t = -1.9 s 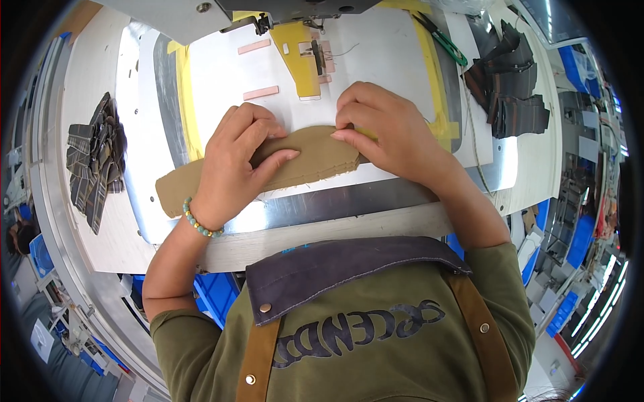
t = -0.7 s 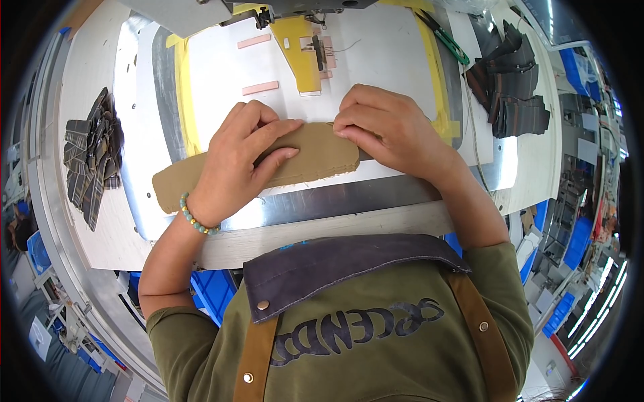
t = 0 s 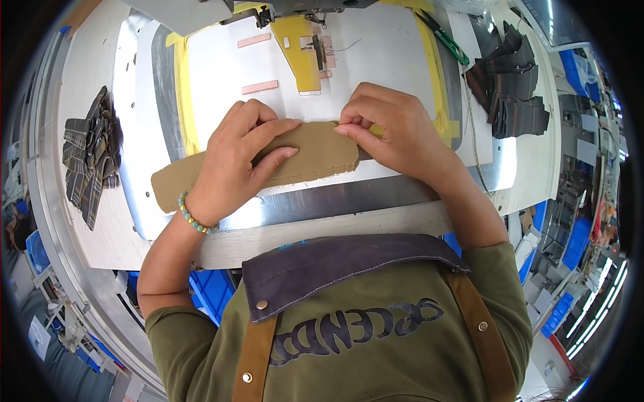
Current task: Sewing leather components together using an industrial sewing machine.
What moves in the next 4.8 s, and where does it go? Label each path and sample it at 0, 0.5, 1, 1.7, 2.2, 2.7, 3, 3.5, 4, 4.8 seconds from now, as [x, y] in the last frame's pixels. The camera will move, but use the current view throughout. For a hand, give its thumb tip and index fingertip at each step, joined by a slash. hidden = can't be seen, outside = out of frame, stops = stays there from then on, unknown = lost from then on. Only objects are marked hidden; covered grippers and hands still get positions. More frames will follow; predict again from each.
tan fabric strip: [274, 161] [284, 160] [129, 148] [228, 83] [233, 75] [233, 71] [234, 70] [228, 72] [215, 75] [215, 77]
left hand: [285, 153]/[294, 124] [287, 159]/[302, 137] [134, 124]/[145, 109] [253, 56]/[253, 54] [257, 48]/[247, 49] [261, 50]/[254, 48] [261, 51]/[255, 48] [180, 97]/[183, 62] [183, 117]/[169, 70] [46, 168]/[44, 165]
right hand: [342, 130]/[350, 125] [340, 163]/[344, 156] [346, 111]/[338, 59] [339, 62]/[335, 16] [362, 35]/[360, 19] [356, 50]/[349, 40] [338, 91]/[319, 72] [345, 98]/[323, 74] [356, 93]/[333, 67] [371, 46]/[351, 33]

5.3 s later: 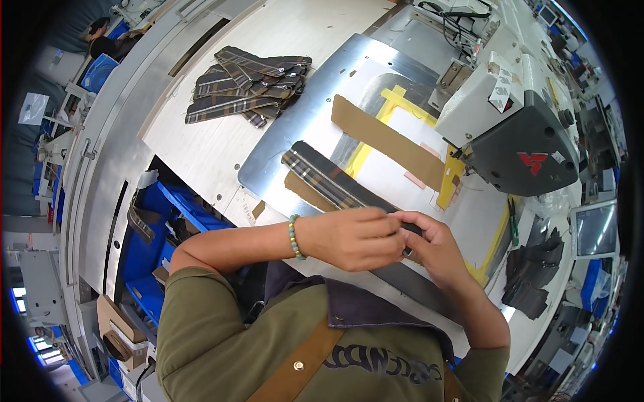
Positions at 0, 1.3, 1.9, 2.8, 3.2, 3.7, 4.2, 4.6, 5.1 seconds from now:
dark plaid strip: [342, 189] [377, 158] [396, 150] [388, 141] [401, 151] stops
left hand: [393, 253]/[403, 240] [381, 145]/[380, 143] [411, 143]/[408, 138] [390, 192]/[412, 171] [403, 197]/[424, 171] [402, 186]/[422, 171] [402, 195]/[424, 176] [405, 204]/[423, 178] [403, 202]/[425, 173]
right hand: [401, 234]/[388, 220] [451, 217]/[454, 202] [441, 219]/[443, 195] [435, 214]/[436, 199] [443, 221]/[444, 200] [444, 224]/[448, 198] [444, 222]/[447, 201] [447, 223]/[452, 202] [439, 223]/[446, 196]

